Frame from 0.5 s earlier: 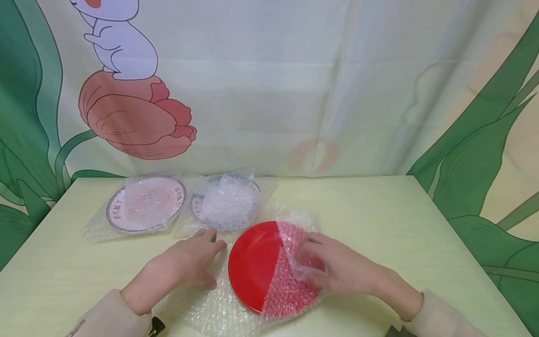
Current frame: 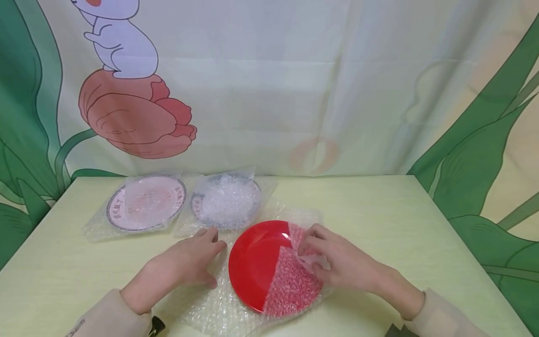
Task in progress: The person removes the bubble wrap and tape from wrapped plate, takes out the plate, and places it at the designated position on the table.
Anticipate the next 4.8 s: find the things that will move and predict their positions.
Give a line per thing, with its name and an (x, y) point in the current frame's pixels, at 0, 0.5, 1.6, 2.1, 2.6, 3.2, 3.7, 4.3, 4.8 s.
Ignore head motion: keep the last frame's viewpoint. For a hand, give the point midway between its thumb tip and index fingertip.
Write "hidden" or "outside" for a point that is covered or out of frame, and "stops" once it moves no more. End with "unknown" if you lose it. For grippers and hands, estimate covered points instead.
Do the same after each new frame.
right hand: (295, 252) (300, 245) (306, 241) (317, 245) (319, 244) (323, 250) (323, 256) (310, 255) (310, 265)

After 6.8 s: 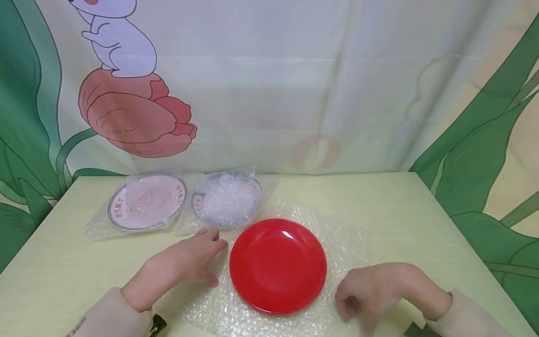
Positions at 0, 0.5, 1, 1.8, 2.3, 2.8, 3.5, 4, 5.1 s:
red plate: (278, 266) (278, 266) (278, 266) (278, 266) (278, 267) (280, 268) (285, 268) (299, 254) (330, 224)
right hand: (343, 307) (332, 287) (304, 239) (295, 229) (295, 231) (299, 232) (304, 231) (319, 228) (347, 215)

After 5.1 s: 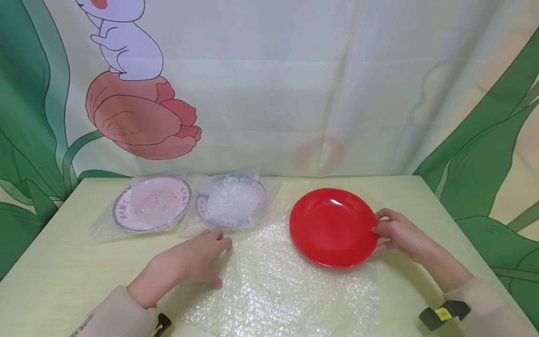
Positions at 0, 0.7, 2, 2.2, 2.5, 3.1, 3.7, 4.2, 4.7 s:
red plate: (334, 227) (354, 217) (388, 203) stops
right hand: (352, 218) (369, 215) (394, 212) (399, 210) (401, 212) (402, 215) (402, 215) (385, 212) (339, 231)

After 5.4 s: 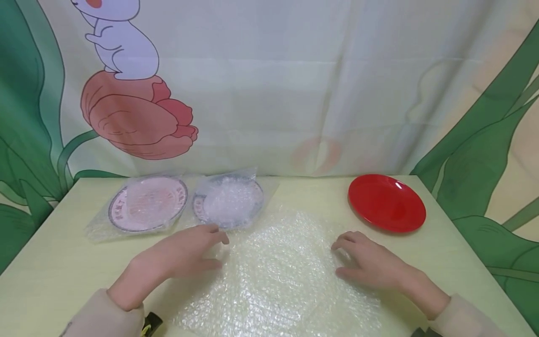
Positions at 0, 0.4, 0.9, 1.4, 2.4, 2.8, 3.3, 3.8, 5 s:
left hand: (224, 243) (209, 212) (199, 204) (202, 210) (201, 201) (201, 203) (201, 207) (200, 204) (197, 194)

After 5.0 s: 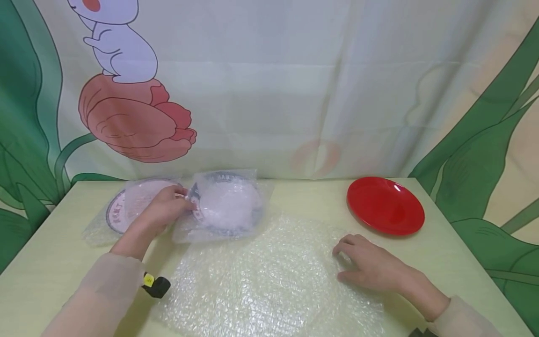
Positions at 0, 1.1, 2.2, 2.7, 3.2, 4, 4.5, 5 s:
bubble-wrapped blue-rimmed plate: (225, 204) (203, 196) (172, 196) hidden hidden (195, 216) (209, 222) (221, 229)
left hand: (195, 197) (170, 190) (141, 191) unknown

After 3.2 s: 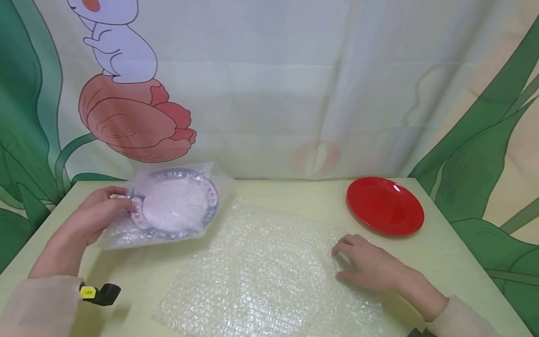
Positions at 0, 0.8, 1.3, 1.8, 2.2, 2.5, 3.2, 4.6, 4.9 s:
clear bubble wrap sheet: (274, 279) (271, 279) (268, 279) (266, 279) (271, 315) stops
bubble-wrapped blue-rimmed plate: hidden (195, 215) (208, 222) (221, 228) (235, 239) (244, 244) (253, 251) (271, 262) (273, 262)

